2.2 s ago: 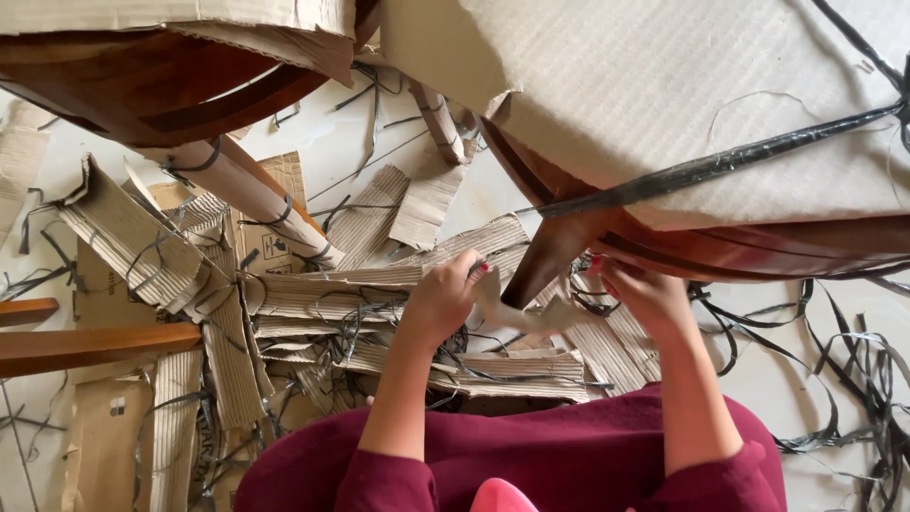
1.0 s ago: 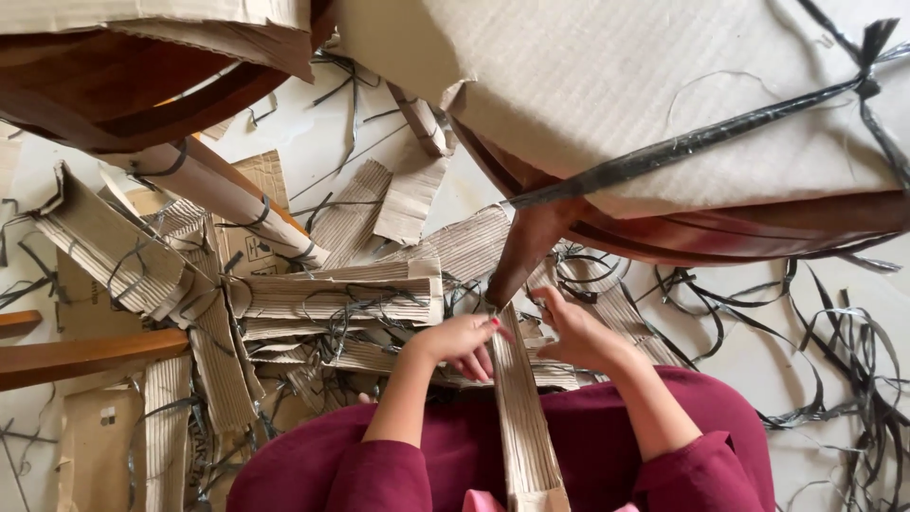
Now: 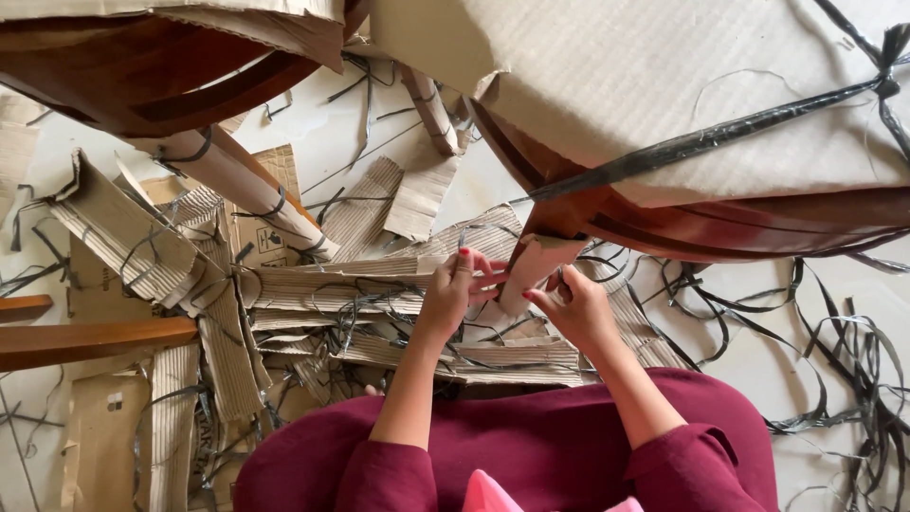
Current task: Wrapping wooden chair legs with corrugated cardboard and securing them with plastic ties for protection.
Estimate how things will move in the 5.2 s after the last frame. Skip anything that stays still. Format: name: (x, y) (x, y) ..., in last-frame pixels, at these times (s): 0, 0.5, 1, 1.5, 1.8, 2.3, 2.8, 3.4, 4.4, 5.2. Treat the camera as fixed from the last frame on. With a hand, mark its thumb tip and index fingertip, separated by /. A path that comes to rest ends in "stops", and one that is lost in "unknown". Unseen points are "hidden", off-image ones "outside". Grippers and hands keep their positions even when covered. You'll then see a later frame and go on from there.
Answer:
corrugated cardboard strip: (532, 270) (529, 264) (536, 253) (527, 240) (528, 241) (527, 238) (539, 233) stops
black plastic tie: (462, 242) (469, 246) (518, 263) (543, 275) (544, 267) (541, 264) (526, 276) (540, 269) (531, 258) (556, 279)
left hand: (462, 244)/(487, 271) (471, 265)/(476, 286) (527, 303)/(513, 307) (563, 317)/(571, 283) (550, 300)/(576, 272) (551, 285)/(561, 283) (534, 271)/(535, 271) (531, 250)/(532, 240) (539, 287)/(540, 280) (567, 299)/(568, 311)
right hand: (528, 297)/(551, 291) (504, 264)/(554, 252) (505, 269)/(552, 252) (566, 282)/(571, 255) (637, 269)/(639, 262) (575, 307)/(567, 288) (566, 284)/(560, 283) (573, 276)/(540, 277) (577, 298)/(559, 288) (585, 310)/(581, 302)

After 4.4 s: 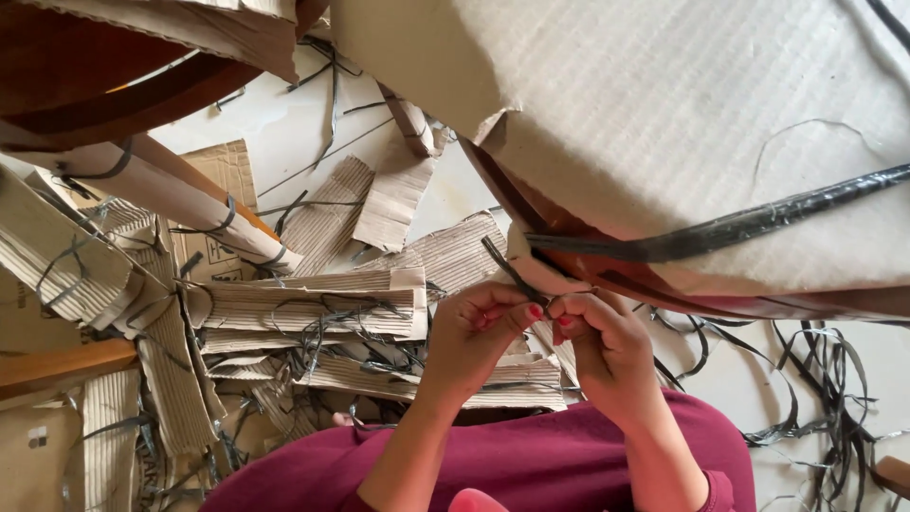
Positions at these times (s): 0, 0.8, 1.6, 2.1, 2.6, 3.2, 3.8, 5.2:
black plastic tie: (523, 283) (552, 308) (516, 279) (554, 295) (576, 307) (541, 291) (529, 281) (546, 303)
left hand: (532, 317)/(533, 308) (565, 336)/(567, 350) (520, 289)/(502, 267) (546, 290)/(547, 292) (551, 317)/(565, 293) (542, 291)/(524, 283) (528, 296)/(523, 285) (534, 321)/(495, 340)
right hand: (573, 328)/(554, 318) (581, 342)/(579, 336) (596, 283)/(585, 263) (614, 291)/(598, 306) (539, 350)/(537, 339) (571, 303)/(549, 312) (571, 296)/(555, 300) (568, 309)/(576, 321)

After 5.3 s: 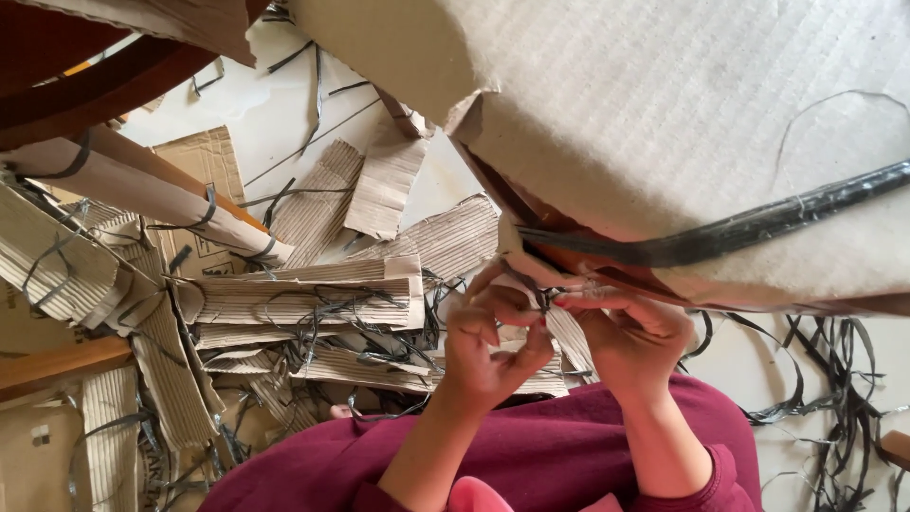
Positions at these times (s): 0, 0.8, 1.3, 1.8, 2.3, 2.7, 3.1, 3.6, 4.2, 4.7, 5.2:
black plastic tie: (543, 297) (525, 280) stops
black plastic tie: hidden hidden (473, 305) (484, 320) (492, 312) (505, 317) (451, 326) (489, 318) (546, 310) (555, 263) (496, 286)
left hand: (533, 318)/(494, 340) (497, 285)/(474, 261) (454, 405)/(449, 389) (489, 352)/(477, 324) (444, 284)/(464, 288) (440, 291)/(463, 296) (452, 333)/(483, 337) (426, 307)/(439, 292) (435, 307)/(441, 350) (440, 236)/(431, 211) (474, 294)/(475, 293)
right hand: (560, 302)/(571, 313) (555, 326)/(564, 306) (474, 328)/(466, 317) (500, 338)/(495, 330) (537, 338)/(533, 351) (560, 300)/(554, 307) (544, 314)/(536, 318) (548, 324)/(540, 321) (637, 266)/(630, 268) (542, 253)/(557, 255) (537, 271)/(535, 276)

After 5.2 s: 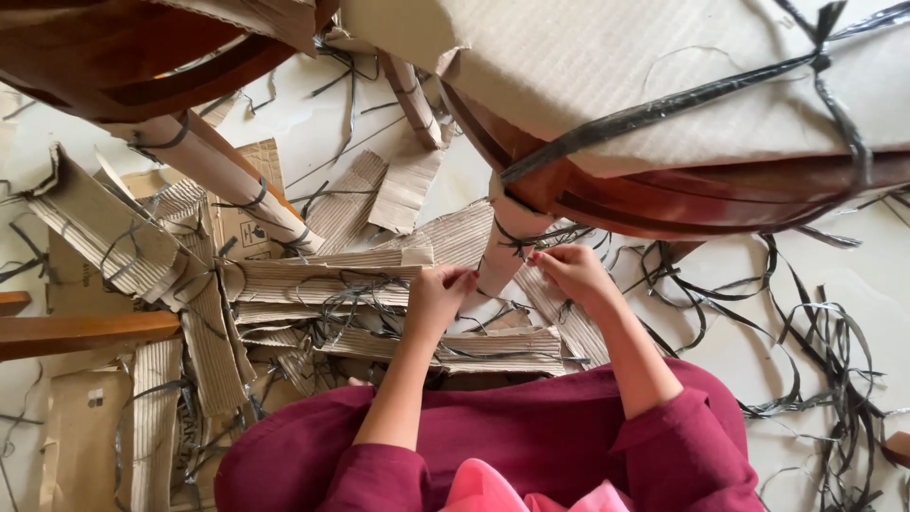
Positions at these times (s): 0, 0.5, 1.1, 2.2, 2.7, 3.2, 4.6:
black plastic tie: (499, 270) (519, 278) (510, 282) (502, 267) (520, 260) (511, 277) (508, 265)
left hand: (478, 274)/(480, 275) (514, 286)/(521, 276) (509, 285)/(515, 279) (483, 273)/(485, 288) (514, 283)/(513, 282) (530, 316)/(514, 274) (507, 264)/(504, 258)
right hand: (536, 257)/(535, 264) (518, 297)/(513, 292) (524, 282)/(513, 290) (529, 269)/(524, 278) (537, 249)/(534, 251) (529, 292)/(529, 287) (526, 271)/(510, 274)

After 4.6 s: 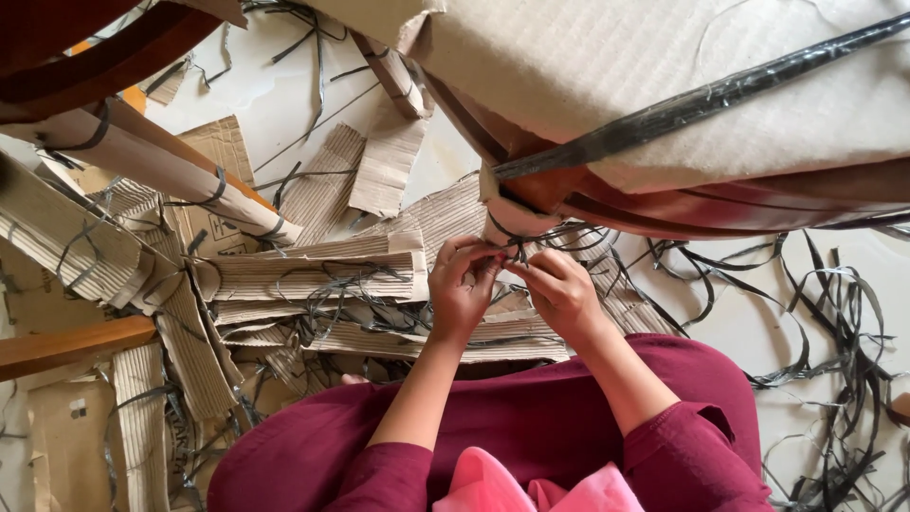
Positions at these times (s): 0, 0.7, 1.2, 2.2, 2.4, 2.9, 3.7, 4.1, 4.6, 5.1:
black plastic tie: hidden hidden hidden hidden hidden (464, 311) (501, 310) (537, 300) (540, 258) (517, 267)
left hand: (503, 254)/(499, 249) (500, 272)/(496, 253) (505, 263)/(475, 226) (478, 287)/(469, 270) (437, 345)/(441, 319) (452, 328)/(454, 306) (468, 308)/(467, 326) (459, 336)/(457, 328) (463, 266)/(454, 237) (463, 230)/(448, 186)
right hand: (525, 263)/(508, 267) (521, 258)/(513, 265) (515, 267)/(513, 271) (522, 304)/(524, 287) (521, 364)/(530, 352) (478, 312)/(481, 308) (533, 317)/(531, 307) (603, 268)/(608, 265) (586, 207)/(583, 207) (539, 242)/(538, 238)

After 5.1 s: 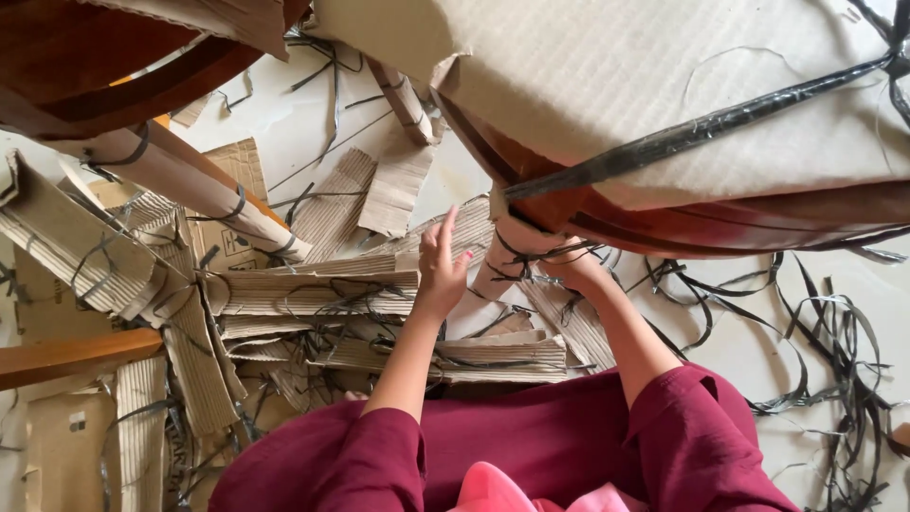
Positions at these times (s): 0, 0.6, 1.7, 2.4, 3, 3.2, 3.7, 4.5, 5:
black plastic tie: (522, 287) (493, 299) (485, 309) (491, 300) (480, 312) (483, 308) (487, 306) (496, 304) (497, 303)
left hand: (469, 250)/(456, 207) (458, 314)/(460, 322) (488, 309)/(486, 308) (487, 304)/(488, 293) (493, 315)/(490, 296) (482, 308)/(474, 292) (488, 310)/(488, 300) stops
right hand: (544, 262)/(542, 257) (550, 287)/(540, 286) (488, 317)/(486, 302) (490, 301)/(488, 295) (495, 297)/(509, 291) (501, 308)/(500, 296) (503, 295)/(518, 284) (516, 280)/(512, 276) (520, 280)/(528, 273)

